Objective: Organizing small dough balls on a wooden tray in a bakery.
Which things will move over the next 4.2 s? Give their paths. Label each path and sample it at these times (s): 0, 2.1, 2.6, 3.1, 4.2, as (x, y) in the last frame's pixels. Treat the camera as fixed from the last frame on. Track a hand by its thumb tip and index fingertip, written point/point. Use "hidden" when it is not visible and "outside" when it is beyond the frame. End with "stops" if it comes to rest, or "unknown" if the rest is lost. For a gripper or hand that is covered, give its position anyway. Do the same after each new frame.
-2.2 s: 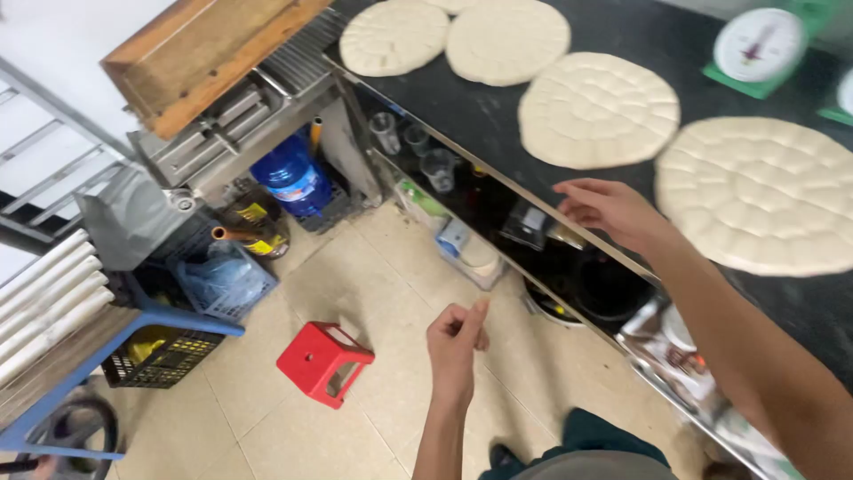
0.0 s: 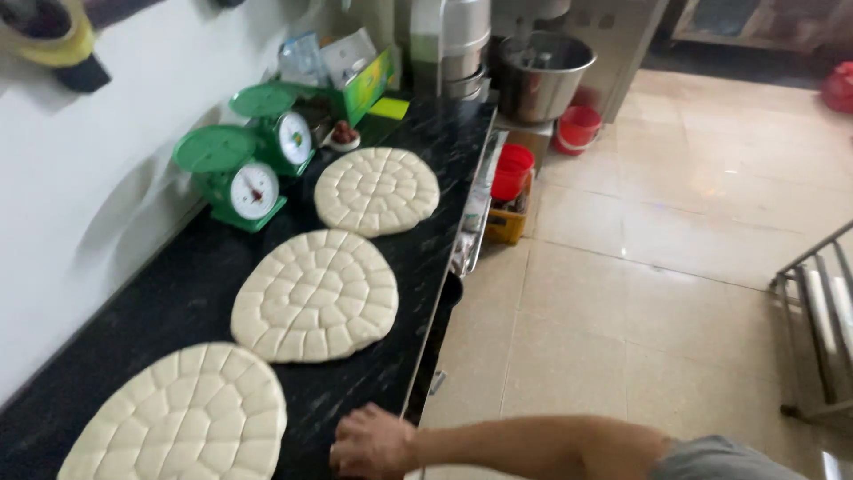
small dough ball: hidden (346, 369) (363, 385) (377, 367) outside
right hand: (343, 450)/(337, 440) (318, 388)/(323, 383) (329, 401)/(333, 395) (343, 385)/(345, 377) outside

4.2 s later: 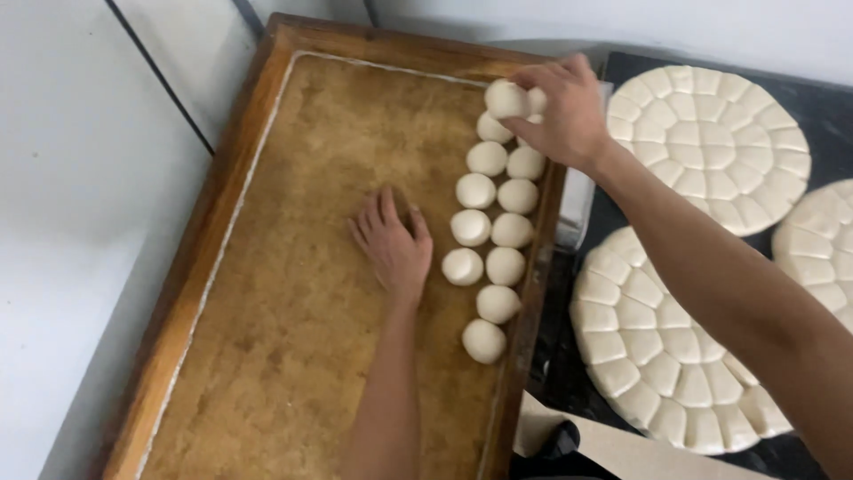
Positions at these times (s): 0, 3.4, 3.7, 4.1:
small dough ball: (505, 99) (477, 125) stops
left hand: (414, 210)/(387, 190) (399, 222)/(382, 210) (412, 225)/(393, 212) (421, 227)/(397, 213)
right hand: (515, 120)/(516, 78) outside outside outside

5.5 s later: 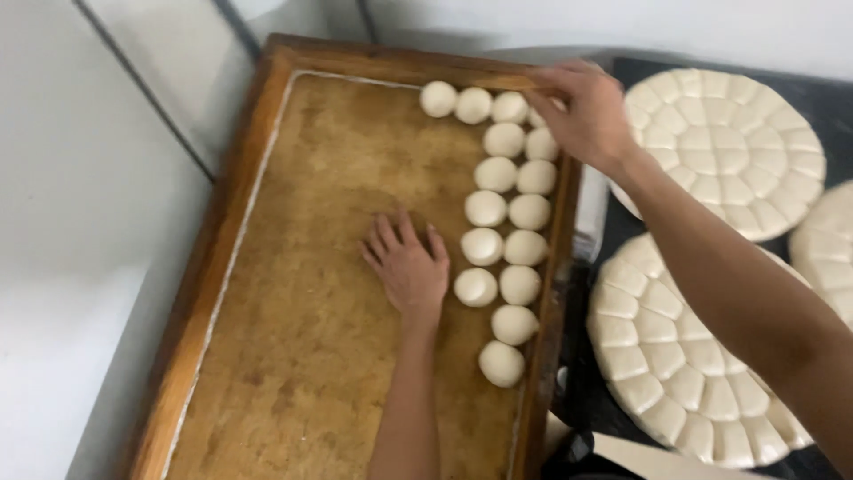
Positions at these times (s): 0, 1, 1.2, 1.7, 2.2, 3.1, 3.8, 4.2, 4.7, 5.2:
small dough ball: hidden outside outside outside (806, 418) (779, 427) outside (798, 412) (459, 129) (447, 146)
left hand: (432, 230)/(399, 208) (406, 239)/(387, 223) (407, 241)/(387, 225) (399, 239)/(381, 226) (403, 239)/(382, 225) (408, 238)/(386, 225) (410, 239)/(390, 221) (402, 232)/(379, 217) (410, 228)/(382, 204) (418, 240)/(399, 224)
right hand: (535, 96)/(531, 74) outside outside outside (789, 395)/(810, 400) (760, 410)/(780, 411) outside (792, 430)/(823, 403) (461, 149)/(446, 104) (677, 216)/(691, 192)

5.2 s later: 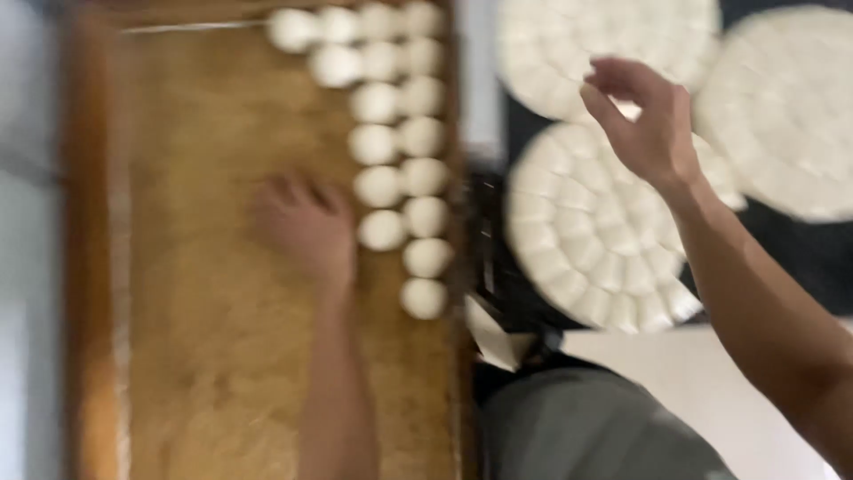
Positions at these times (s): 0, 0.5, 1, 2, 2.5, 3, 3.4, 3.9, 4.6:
small dough ball: (678, 301) (671, 311) (766, 293) (761, 254) (742, 247) (714, 261) (735, 262) (608, 150) outside
left hand: (325, 188)/(298, 175) (319, 193)/(293, 182) (316, 191)/(290, 181) (318, 191)/(292, 180) (315, 190)/(289, 178) (317, 181)/(292, 169) (315, 183)/(283, 173) (309, 165)/(272, 154) (315, 156)/(274, 144)
right hand: (585, 94)/(596, 62) (645, 316)/(664, 311) (746, 283)/(763, 276) (738, 233)/(757, 237) (718, 232)/(742, 228) (687, 246)/(704, 244) (705, 249)/(731, 249) (602, 178)/(608, 119) outside

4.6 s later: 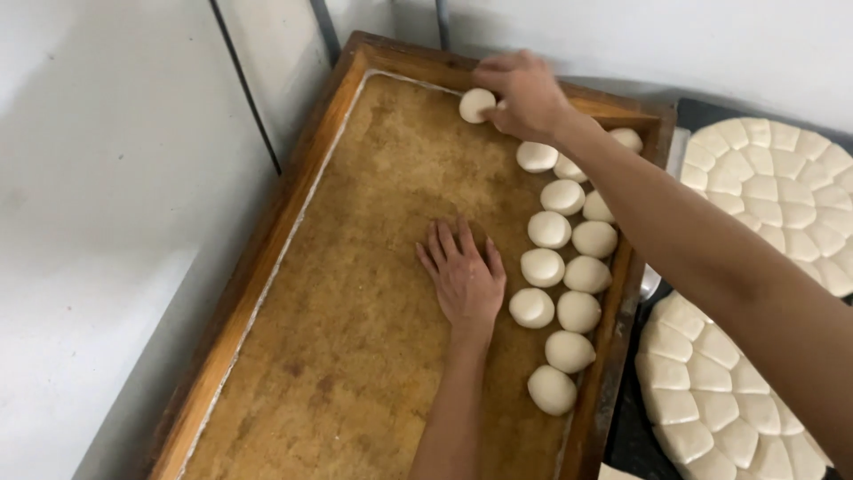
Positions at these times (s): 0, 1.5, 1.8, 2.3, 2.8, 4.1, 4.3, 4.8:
small dough ball: (477, 105) (456, 133) stops
left hand: (491, 242)/(460, 220) (464, 265)/(448, 245) (469, 261)/(451, 243) (470, 263)/(454, 243) (469, 262)/(449, 243) (468, 259)/(450, 240) (468, 260)/(452, 240) (466, 250)/(442, 233)
right hand: (493, 110)/(475, 77) outside outside outside outside outside outside outside

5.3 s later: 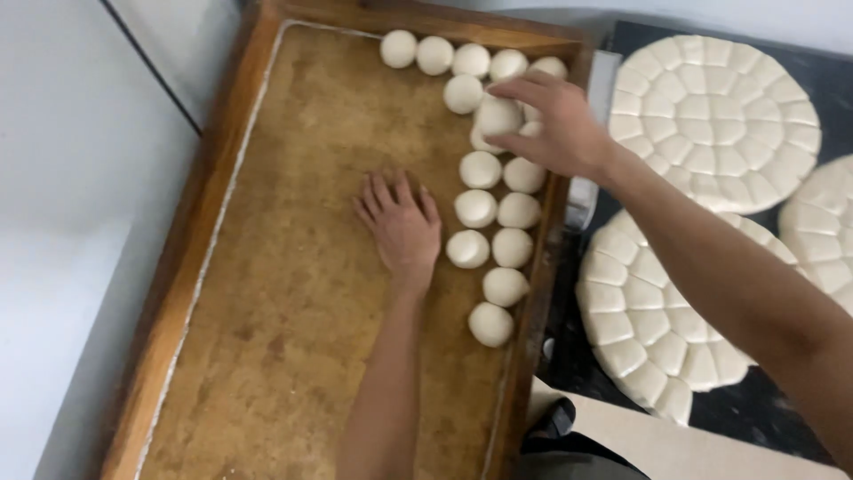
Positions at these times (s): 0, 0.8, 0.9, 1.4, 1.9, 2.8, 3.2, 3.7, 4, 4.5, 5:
small dough ball: (498, 116) (412, 106) stops
small dough ball: (673, 401) (673, 401) (673, 401) (708, 434) (838, 388) (833, 394) (848, 398) (829, 389) (826, 436) (847, 406) outside
left hand: (426, 192)/(399, 168) (412, 200)/(392, 185) (411, 202)/(393, 183) (415, 204)/(397, 187) (414, 209)/(396, 190) (413, 206)/(394, 188) (416, 207)/(398, 191) (416, 207)/(398, 190) (418, 204)/(398, 186) (418, 203)/(400, 185) (422, 203)/(407, 185)
right hand: (497, 138)/(492, 88) (756, 317)/(756, 321) (742, 395)/(736, 403) (680, 439)/(701, 440) (805, 359)/(842, 367) (798, 365)/(832, 370) (819, 369)/(836, 380) (798, 363)/(826, 369) (800, 415)/(817, 415) (827, 386)/(837, 388) (844, 389)/outside

